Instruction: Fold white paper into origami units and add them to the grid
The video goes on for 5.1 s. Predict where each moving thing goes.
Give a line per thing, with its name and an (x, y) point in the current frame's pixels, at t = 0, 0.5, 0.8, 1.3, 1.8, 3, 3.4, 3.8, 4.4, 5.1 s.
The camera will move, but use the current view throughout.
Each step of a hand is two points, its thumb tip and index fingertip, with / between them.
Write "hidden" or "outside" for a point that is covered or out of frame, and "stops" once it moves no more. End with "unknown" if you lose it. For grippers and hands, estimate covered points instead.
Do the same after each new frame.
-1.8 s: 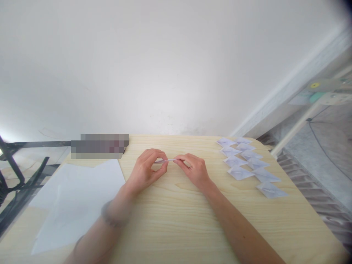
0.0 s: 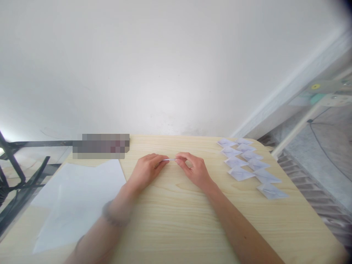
left hand: (167, 163)/(169, 161) (169, 163)/(172, 156) (168, 163)/(170, 153) (166, 161)/(167, 160) (168, 165)/(170, 161) (169, 164)/(169, 163) (167, 162)/(167, 159) (164, 158)/(163, 156) (164, 158)/(160, 154) (165, 160)/(166, 161)
right hand: (179, 162)/(175, 158) (182, 160)/(180, 157) (182, 161)/(180, 151) (184, 162)/(178, 161) (178, 163)/(174, 160) (175, 166)/(173, 163) (175, 165)/(174, 162) (185, 164)/(179, 162) (184, 159)/(180, 154) (180, 161)/(175, 159)

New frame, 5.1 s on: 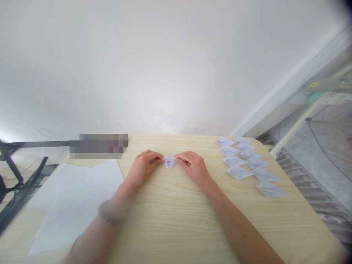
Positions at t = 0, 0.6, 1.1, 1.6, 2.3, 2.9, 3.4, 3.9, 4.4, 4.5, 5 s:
white folded origami unit: (169, 161) (170, 158) (170, 163) (171, 165) (170, 164) (171, 165) (170, 165) (170, 163) (172, 155) (172, 155) (171, 158)
left hand: (164, 160)/(164, 160) (167, 164)/(168, 154) (169, 167)/(170, 162) (170, 168)/(171, 164) (170, 168)/(169, 164) (169, 169)/(170, 166) (169, 169)/(170, 164) (169, 168)/(170, 163) (164, 158)/(162, 155) (162, 157)/(162, 157) (163, 158)/(164, 159)
right hand: (179, 160)/(174, 158) (179, 160)/(176, 153) (175, 165)/(172, 161) (175, 168)/(171, 165) (175, 168)/(171, 164) (174, 168)/(171, 164) (174, 168)/(170, 164) (174, 167)/(170, 163) (185, 152)/(182, 153) (185, 152)/(183, 153) (182, 155)/(180, 157)

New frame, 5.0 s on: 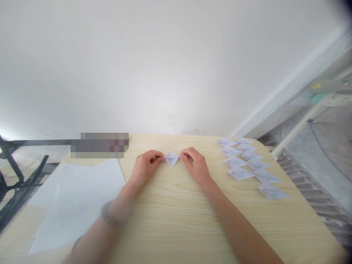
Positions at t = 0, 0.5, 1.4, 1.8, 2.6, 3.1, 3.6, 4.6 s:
white folded origami unit: (172, 158) (171, 157) (175, 156) (203, 167) (240, 181) (249, 187) (240, 185) (238, 184)
white folded origami unit: (272, 192) (272, 192) (272, 192) (272, 192) (272, 192) (272, 192) (272, 192) (280, 191)
left hand: (164, 158)/(165, 159) (163, 157)/(163, 157) (165, 159)/(168, 158) (178, 170)/(181, 167) stops
right hand: (183, 155)/(181, 158) (183, 154)/(181, 156) (187, 152)/(185, 153) (223, 171)/(218, 170) (263, 186)/(257, 186) (272, 189)/(266, 188) (262, 188)/(255, 185) (272, 194)/(286, 184)

